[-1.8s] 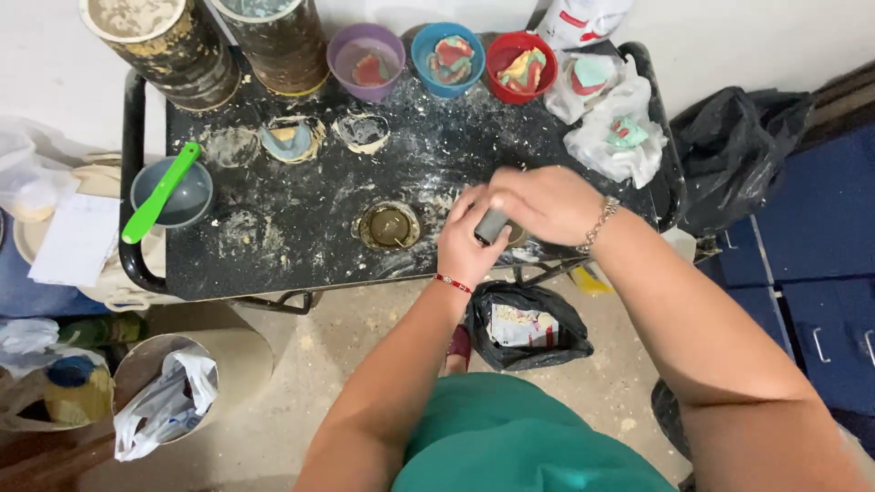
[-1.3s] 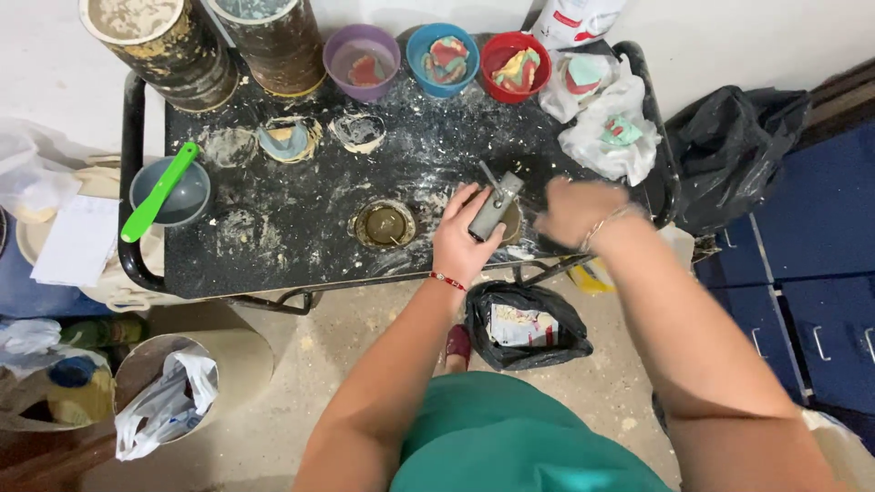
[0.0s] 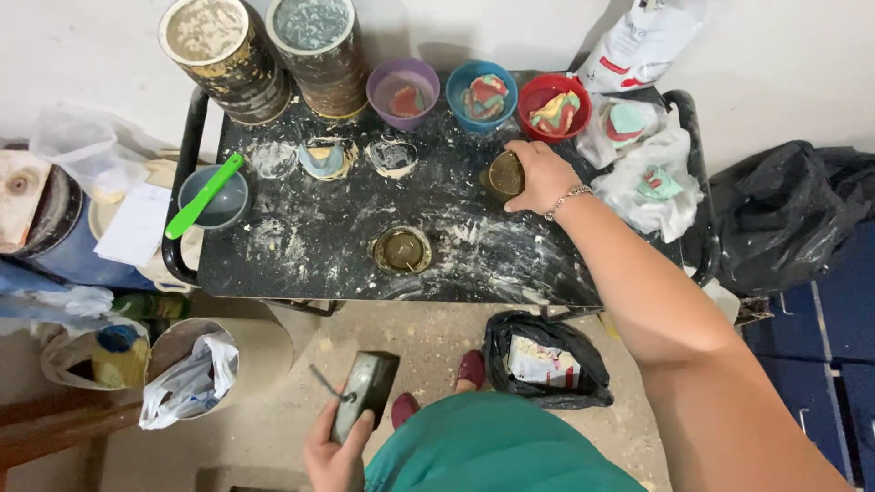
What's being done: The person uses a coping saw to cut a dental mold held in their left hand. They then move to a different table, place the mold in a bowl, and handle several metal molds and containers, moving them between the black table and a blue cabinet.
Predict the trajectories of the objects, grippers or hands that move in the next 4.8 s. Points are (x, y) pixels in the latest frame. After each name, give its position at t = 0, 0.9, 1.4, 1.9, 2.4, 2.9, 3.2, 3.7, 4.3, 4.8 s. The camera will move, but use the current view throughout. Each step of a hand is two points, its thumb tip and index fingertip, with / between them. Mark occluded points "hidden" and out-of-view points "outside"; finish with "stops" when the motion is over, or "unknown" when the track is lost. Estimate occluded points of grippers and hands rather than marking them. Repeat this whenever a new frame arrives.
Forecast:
gray metal screw clamp: (364, 396) (344, 476) outside (565, 433) (722, 370) outside outside outside outside hidden
brass dental flask upper half: (505, 174) (499, 172) (640, 198) outside outside outside outside outside outside hidden
dark brass dental flask base: (500, 186) (496, 180) (522, 180) stops
left hand: (368, 415)/(347, 392) (352, 491)/(326, 464) outside unknown
right hand: (507, 213)/(508, 147) (499, 205)/(504, 141) (631, 210)/(633, 151) outside/(811, 475) outside outside outside outside outside (819, 410)/(799, 408)

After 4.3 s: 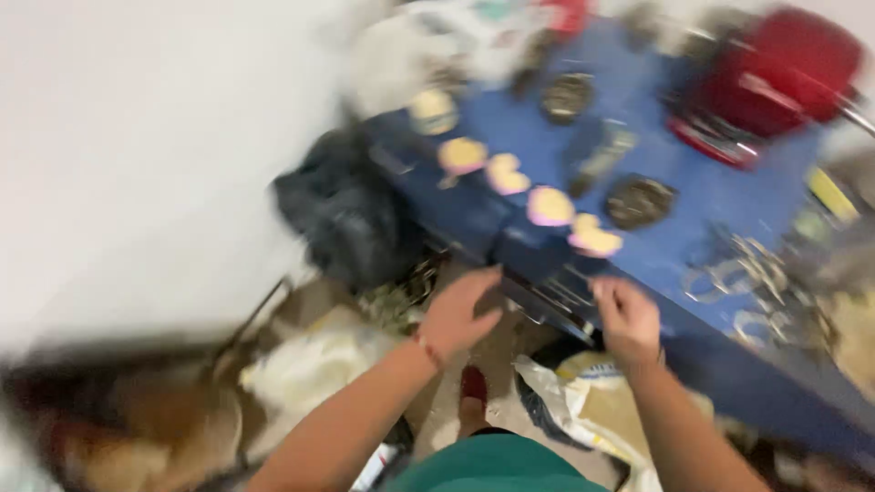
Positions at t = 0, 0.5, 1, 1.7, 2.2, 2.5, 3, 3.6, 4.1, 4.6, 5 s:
left hand: (501, 315)/(500, 275) outside outside outside outside outside outside outside outside outside outside
right hand: (598, 286)/(593, 286) (368, 477)/(371, 475) outside outside outside outside outside outside outside outside outside

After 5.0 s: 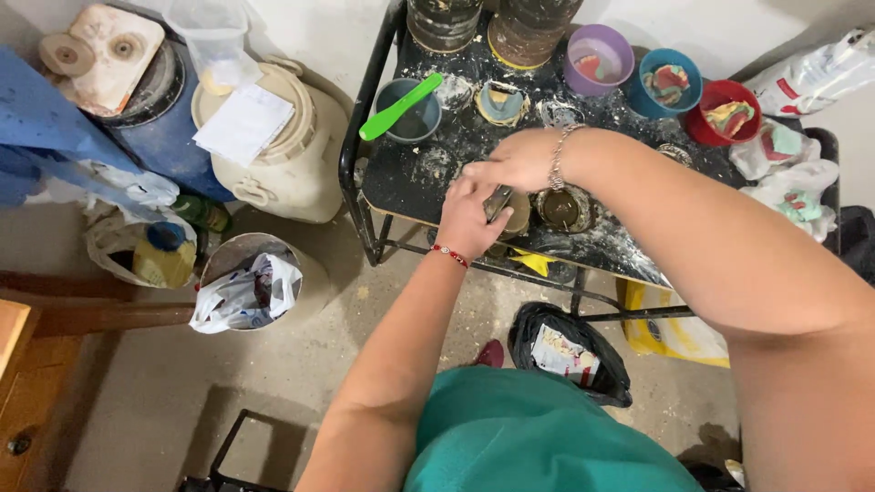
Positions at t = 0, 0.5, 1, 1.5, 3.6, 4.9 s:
bronze screw clamp: (496, 202) (503, 205) (479, 192) (417, 252) (775, 378) outside
brass dental flask upper half: (513, 212) (513, 212) (486, 201) (638, 228) outside outside
left hand: (508, 213)/(498, 180) (513, 217)/(508, 186) (485, 203)/(474, 179) (424, 264)/(411, 250) (752, 399)/(752, 384) outside
right hand: (457, 162)/(498, 185) (512, 168)/(523, 154) (500, 220)/(510, 172) (627, 268)/(666, 209) outside outside

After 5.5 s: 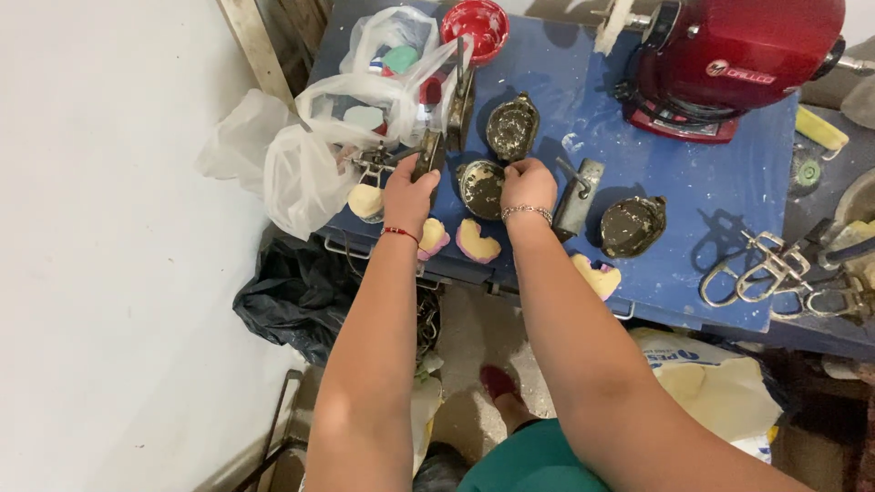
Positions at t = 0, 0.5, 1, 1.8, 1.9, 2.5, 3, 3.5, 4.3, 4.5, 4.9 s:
bronze screw clamp: (429, 153) (427, 176) hidden hidden hidden hidden hidden hidden hidden hidden hidden
left hand: (442, 168)/(419, 149) (431, 226)/(396, 195) outside outside outside outside outside outside outside outside outside
right hand: (510, 170)/(511, 170) (475, 220)/(479, 185) (498, 397)/(479, 391) outside outside outside outside outside outside outside outside

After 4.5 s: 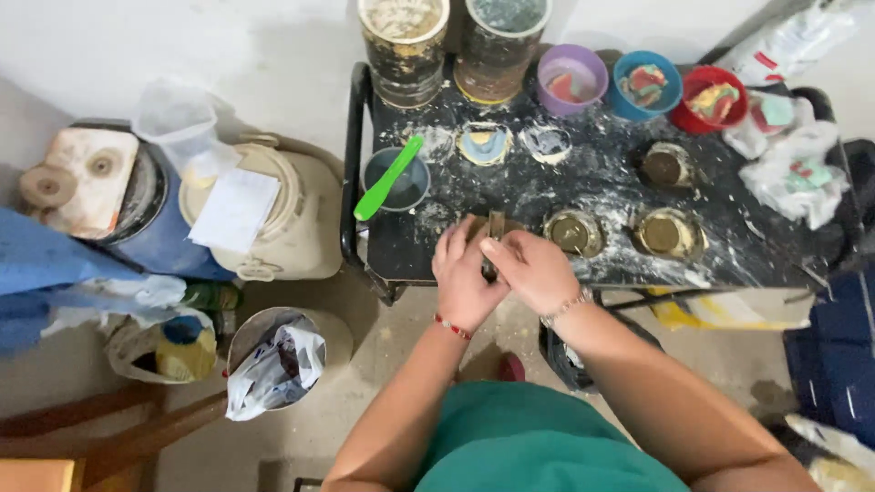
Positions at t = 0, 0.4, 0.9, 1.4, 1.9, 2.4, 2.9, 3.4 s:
bronze screw clamp: (494, 242) (500, 236) (491, 238) (492, 247) (496, 238) (491, 236) (422, 317) (412, 374)
closed round brass dental flask: (495, 238) (501, 238) (501, 238) (501, 238) (501, 238) (498, 245) (494, 229) (481, 254)
left hand: (506, 270)/(488, 223) (510, 261)/(496, 217) (505, 250)/(489, 218) (500, 250)/(493, 215) (505, 247)/(493, 212) (495, 242)/(478, 223) (440, 324)/(415, 309) (423, 377)/(406, 371)
right hand: (482, 248)/(499, 261) (483, 261)/(512, 257) (478, 211)/(480, 193) (466, 235)/(489, 209) (520, 222)/(542, 194) (513, 285)/(514, 203) (482, 271)/(527, 192) (510, 270)/(444, 248)

